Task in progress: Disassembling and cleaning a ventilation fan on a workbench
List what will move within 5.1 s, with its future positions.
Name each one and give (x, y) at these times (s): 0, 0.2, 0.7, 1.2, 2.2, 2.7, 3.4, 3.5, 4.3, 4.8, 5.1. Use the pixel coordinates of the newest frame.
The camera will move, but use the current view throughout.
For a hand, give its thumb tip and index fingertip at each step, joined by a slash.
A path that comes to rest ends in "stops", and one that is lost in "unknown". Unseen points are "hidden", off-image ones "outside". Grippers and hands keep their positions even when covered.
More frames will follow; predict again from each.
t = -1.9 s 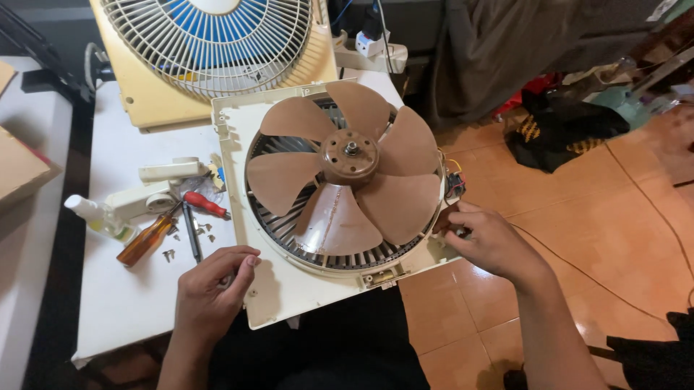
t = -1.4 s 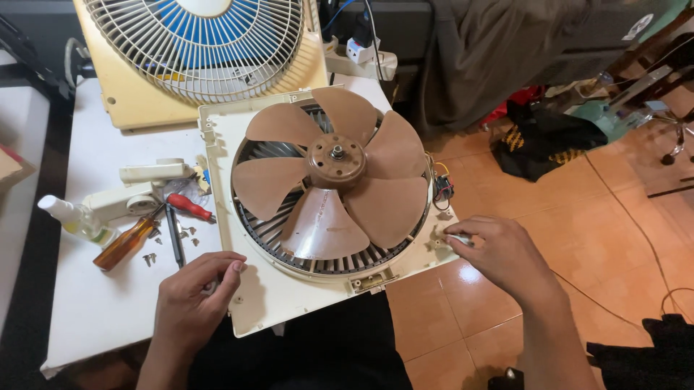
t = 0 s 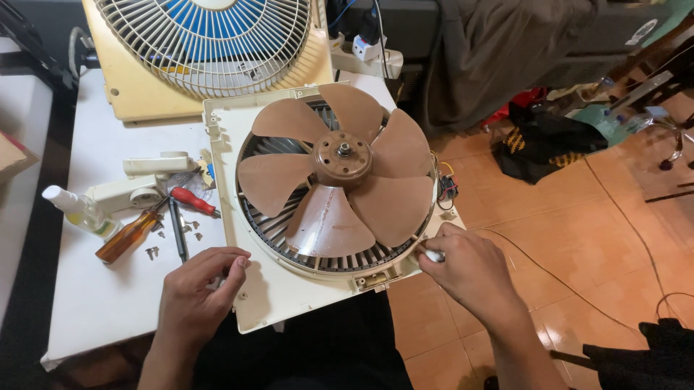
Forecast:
crumpled white tissue: (434, 256) (430, 258) (415, 271) (443, 247) (412, 266) (397, 260) (453, 218) (452, 224) (453, 228) (436, 241) (430, 250)
right hand: (424, 255)/(432, 267) (421, 259)/(437, 273) (412, 269)/(413, 277) (437, 248)/(437, 249) (408, 268)/(406, 267) (404, 265)/(398, 264) (440, 215)/(439, 218) (440, 222)/(439, 226) (454, 224)/(448, 219) (429, 246)/(425, 235) (418, 252)/(417, 246)

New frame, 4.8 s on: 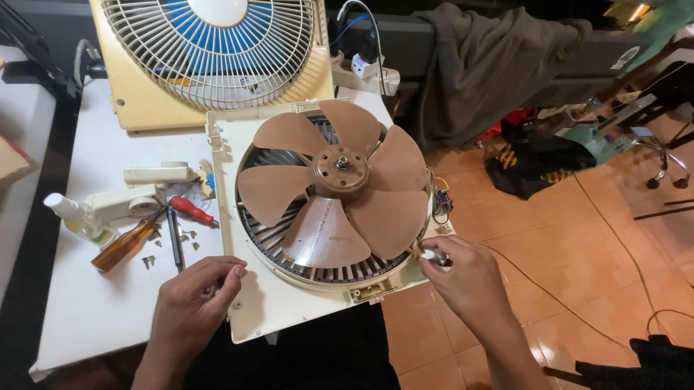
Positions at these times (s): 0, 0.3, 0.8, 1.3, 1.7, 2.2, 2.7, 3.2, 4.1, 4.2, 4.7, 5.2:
crumpled white tissue: (432, 255) (426, 263) (408, 273) (413, 269) (424, 260) (432, 255) (427, 263) (410, 272) (445, 218) (443, 220) (435, 245) (419, 262)
right hand: (425, 260)/(421, 249) (414, 266)/(413, 260) (398, 275)/(398, 271) (402, 271)/(405, 270) (414, 263)/(416, 261) (423, 256)/(419, 252) (417, 263)/(417, 265) (401, 271)/(405, 277) (440, 223)/(442, 217) (437, 225)/(438, 221) (432, 247)/(428, 241) (413, 267)/(416, 263)

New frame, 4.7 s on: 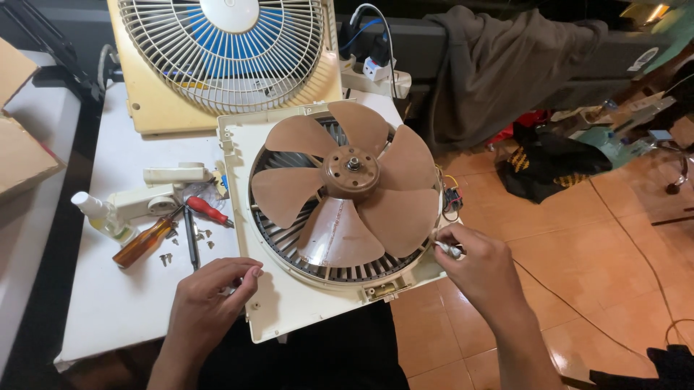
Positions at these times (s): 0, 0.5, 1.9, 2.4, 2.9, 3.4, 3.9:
crumpled white tissue: (447, 248) (431, 264) (367, 289) (351, 295) (339, 298) (347, 296) (361, 294)
left hand: (256, 273)/(259, 275) (256, 273)/(258, 276) (254, 272)/(256, 275) (251, 271)/(252, 277) (333, 320)/(331, 307) (328, 307)/(341, 282) (354, 299)/(350, 292)
right hand: (444, 249)/(439, 243) (424, 269)/(427, 266) (370, 294)/(371, 289) (369, 308)/(359, 298) (353, 316)/(347, 305) (374, 319)/(372, 281) (370, 313)/(363, 286)

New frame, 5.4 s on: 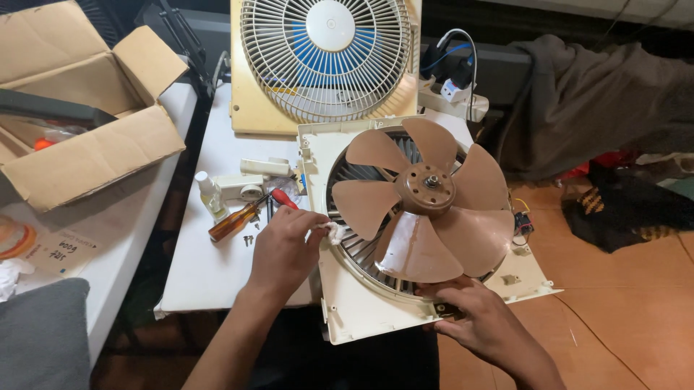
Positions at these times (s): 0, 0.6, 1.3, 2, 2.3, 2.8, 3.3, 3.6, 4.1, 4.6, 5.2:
fan housing with brown blades: (419, 222) (418, 222) (419, 229) (425, 232) (424, 231) (413, 218) (407, 210) stops
crumpled white tissue: (335, 232) (318, 190) (323, 198) (327, 202) (327, 207) (319, 193) (312, 189) (313, 186) (316, 165) stops
yellowed fan cover with white grille: (327, 49) (327, 49) (327, 49) (327, 49) (327, 49) (327, 49) (327, 49) (327, 49) (327, 49) outside outside
left hand: (324, 228)/(326, 224) (314, 195)/(311, 187) (321, 203)/(321, 194) (326, 208)/(323, 198) (328, 213)/(324, 207) (323, 203)/(318, 192) (317, 203)/(312, 183) (323, 175)/(321, 157) (321, 140)/(328, 117) (326, 152)/(330, 134) (328, 155)/(336, 143)
right hand: (430, 327)/(421, 296) (442, 323)/(424, 296) (442, 332)/(429, 303) (444, 334)/(431, 304) (442, 334)/(431, 305) (426, 308)/(424, 291) (416, 313)/(417, 288) (441, 242)/(441, 228) (418, 69)/(418, 70) (409, 55)/(406, 70) (420, 33)/(419, 29)

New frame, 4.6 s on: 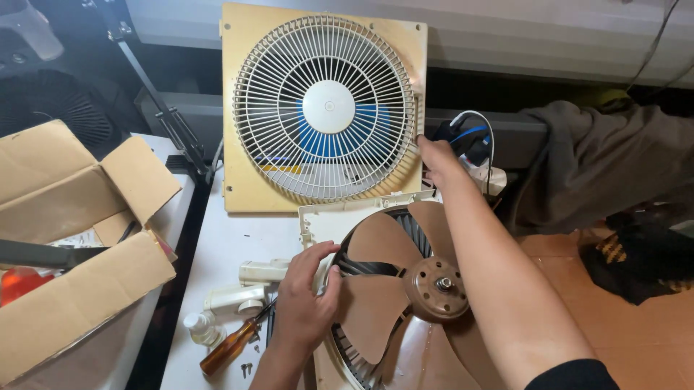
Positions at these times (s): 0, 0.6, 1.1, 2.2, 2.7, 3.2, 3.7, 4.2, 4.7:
yellowed fan cover with white grille: (325, 108) (332, 77) (378, 51) outside outside (500, 363) (493, 363) outside outside
left hand: (334, 270)/(338, 248) (336, 270)/(344, 254) (345, 265)/(349, 249) outside outside/(553, 372) (488, 366)/(473, 345) (489, 376)/(474, 345) outside outside
right hand: (418, 134)/(414, 146) (430, 114)/(428, 110) (498, 99)/(503, 91) outside outside (523, 385)/(529, 369) (485, 378)/(504, 367) (575, 381)/(568, 365) (574, 349)/(563, 323)

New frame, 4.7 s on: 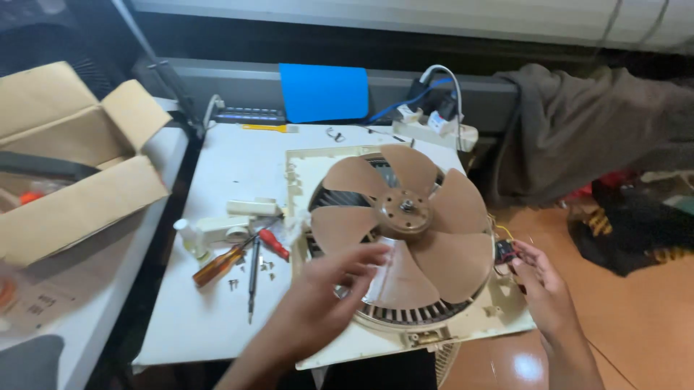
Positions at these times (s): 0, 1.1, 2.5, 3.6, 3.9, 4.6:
fan housing with brown blades: (401, 247) (402, 208) (400, 215) (397, 205) stops
red-handled screwdriver: (274, 245) (274, 245) (274, 245) (275, 206) (276, 195) (256, 164)
thin black screwdriver: (254, 276) (254, 276) (254, 276) (271, 227) (268, 232) (261, 243)
left hand: (373, 280)/(392, 259) (266, 250)/(267, 242) (294, 230)/(285, 215) (275, 219)/(271, 197) (271, 207)/(274, 180) (251, 167)/(250, 161)
right hand: (522, 261)/(517, 242) (461, 301)/(496, 229) (473, 298)/(508, 226) (462, 295)/(498, 235) (465, 297)/(496, 238) (394, 297)/(397, 272)

